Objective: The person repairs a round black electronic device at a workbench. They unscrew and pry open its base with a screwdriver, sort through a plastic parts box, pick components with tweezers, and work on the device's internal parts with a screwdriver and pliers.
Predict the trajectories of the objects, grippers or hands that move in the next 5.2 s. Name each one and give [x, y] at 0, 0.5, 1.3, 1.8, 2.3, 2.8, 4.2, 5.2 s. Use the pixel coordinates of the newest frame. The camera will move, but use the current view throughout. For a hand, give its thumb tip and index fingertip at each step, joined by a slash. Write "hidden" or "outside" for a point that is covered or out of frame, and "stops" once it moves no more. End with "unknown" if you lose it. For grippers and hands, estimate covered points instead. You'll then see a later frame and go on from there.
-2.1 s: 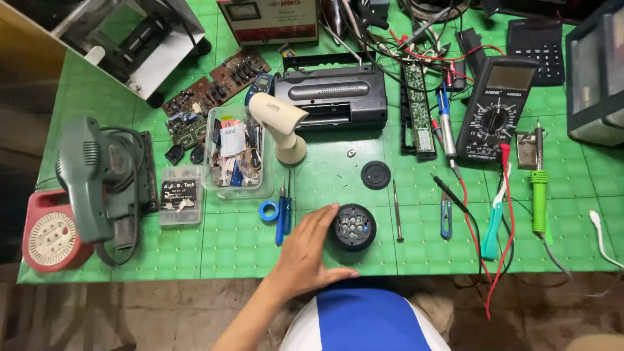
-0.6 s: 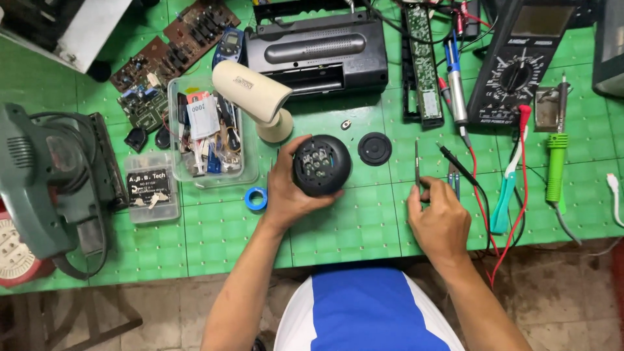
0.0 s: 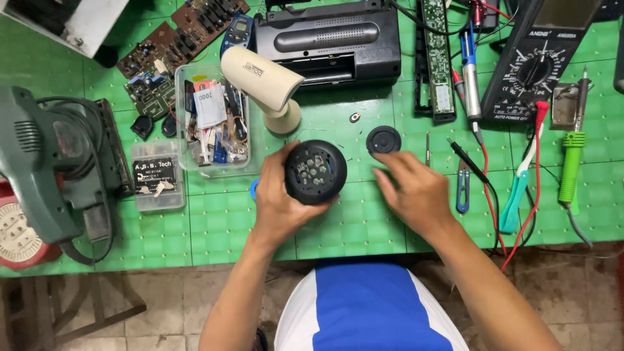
round black electronic device: [315, 173] [348, 182] [365, 179] [362, 182] [365, 179] [369, 177] [368, 176] [356, 182]
thin metal precision screwdriver: [427, 154] [427, 154] [427, 154] [427, 154] [427, 154] [427, 154] [381, 157] hidden
left hand: [337, 193]/[295, 145] [358, 203]/[331, 156] [375, 212]/[350, 152] [372, 214]/[353, 150] [370, 215]/[353, 150] [379, 212]/[355, 146] [376, 206]/[352, 152] [373, 205]/[354, 153]
right hand: [377, 172]/[377, 161] [375, 150]/[377, 149] [374, 151]/[377, 152] [355, 162]/[362, 161] [362, 153]/[364, 150] [486, 178]/[485, 173] [396, 151]/[387, 149] [374, 165]/[366, 168]

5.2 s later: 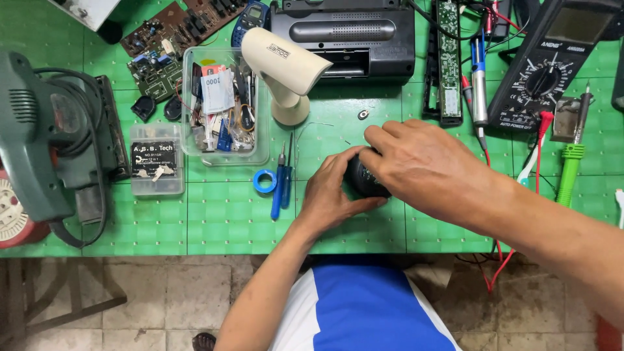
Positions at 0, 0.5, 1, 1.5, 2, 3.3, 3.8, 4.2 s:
right hand: [388, 161]/[380, 163] [387, 161]/[380, 166] [387, 161]/[379, 164] [390, 154]/[381, 160] [383, 154]/[383, 157] [381, 153]/[381, 159] stops

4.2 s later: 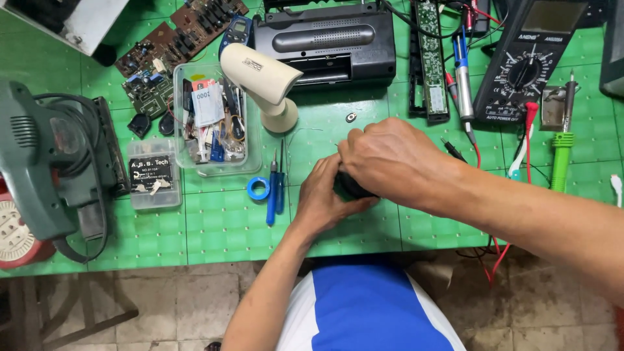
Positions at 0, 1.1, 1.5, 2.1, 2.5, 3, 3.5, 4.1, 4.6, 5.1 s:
round black electronic device: [350, 184] [351, 183] [350, 180] [360, 183] [365, 175] [327, 179] [320, 180] [306, 181] [313, 181] [328, 182]
thin metal precision screwdriver: hidden hidden hidden [369, 158] [429, 142] [408, 118] [362, 148] [345, 149] [340, 146] [369, 148]
left hand: [375, 205]/[354, 159] [375, 204]/[352, 159] [375, 206]/[351, 155] [386, 200]/[348, 155] [375, 202]/[345, 150] [344, 196]/[303, 159] [339, 192]/[294, 161] [331, 190]/[278, 166] [333, 187]/[286, 166] [343, 192]/[303, 164]
right hand: [361, 153]/[368, 163] [358, 152]/[364, 160] [358, 159]/[358, 155] [355, 163]/[362, 160] [439, 147]/[441, 136] [417, 136]/[408, 115] [351, 152]/[350, 142] [342, 149]/[339, 146] [339, 148]/[337, 143] [360, 159]/[360, 165]

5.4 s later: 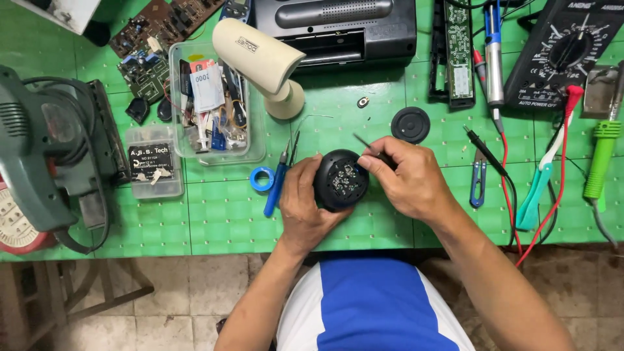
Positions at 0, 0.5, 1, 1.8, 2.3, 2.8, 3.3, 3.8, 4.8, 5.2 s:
round black electronic device: [341, 180] [342, 182] [342, 181] [343, 181] [343, 179] [345, 181] [345, 181] [346, 171] stops
thin metal precision screwdriver: [373, 150] [361, 159] [370, 154] [364, 163] [374, 156] [376, 152] [379, 147] [406, 152] [399, 147] [374, 151]
left hand: [356, 191]/[319, 159] [361, 196]/[320, 158] [362, 198]/[319, 158] [361, 196]/[322, 159] [359, 196]/[322, 158] [359, 197]/[323, 160] [360, 197]/[324, 159] [358, 186]/[324, 149] [356, 188]/[326, 143] [359, 194]/[332, 144]
right hand: [364, 157]/[365, 156] [360, 163]/[367, 160] [366, 163]/[368, 160] [364, 162]/[359, 161] [369, 162]/[361, 158] [365, 159]/[365, 155] [367, 163]/[370, 157] [411, 163]/[400, 141] [422, 140]/[393, 145] [418, 147]/[408, 162]

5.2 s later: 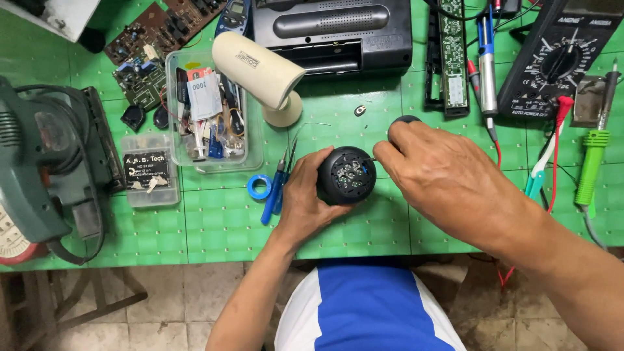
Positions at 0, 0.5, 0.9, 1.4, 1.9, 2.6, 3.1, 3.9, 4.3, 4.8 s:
right hand: [417, 155]/[407, 170] [383, 156]/[407, 149] [378, 158]/[412, 152] [391, 153]/[406, 161] [378, 157]/[402, 160] [390, 155]/[401, 164] [380, 155]/[397, 165] [380, 155]/[397, 165] [381, 156]/[396, 164] [376, 159]/[400, 164]

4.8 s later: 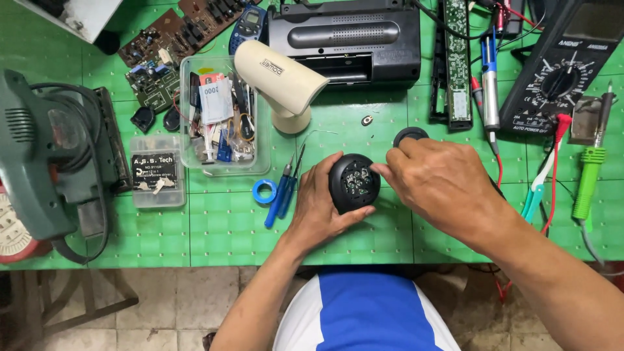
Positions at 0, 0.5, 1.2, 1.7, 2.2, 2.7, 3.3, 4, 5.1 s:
thin metal precision screwdriver: [371, 169] [373, 172] [372, 168] [373, 169] [373, 169] [373, 170] [445, 161] [535, 150] [409, 184]
round black cover disc: [410, 136] [410, 136] [410, 136] [410, 136] [410, 136] [410, 136] [410, 136] [410, 136] [401, 169]
left hand: [372, 214]/[339, 154] [371, 212]/[338, 155] [372, 210]/[338, 155] [372, 211]/[337, 155] [372, 211]/[338, 155] [371, 214]/[336, 153] [370, 212]/[336, 153] [365, 199]/[326, 151] [366, 196]/[325, 142]
right hand: [382, 168]/[405, 174] [380, 169]/[407, 174] [376, 164]/[405, 173] [379, 167]/[400, 171] [378, 167]/[399, 170] [384, 164]/[394, 173] [392, 167]/[392, 176] [525, 154]/[521, 145] [404, 187]/[403, 174]

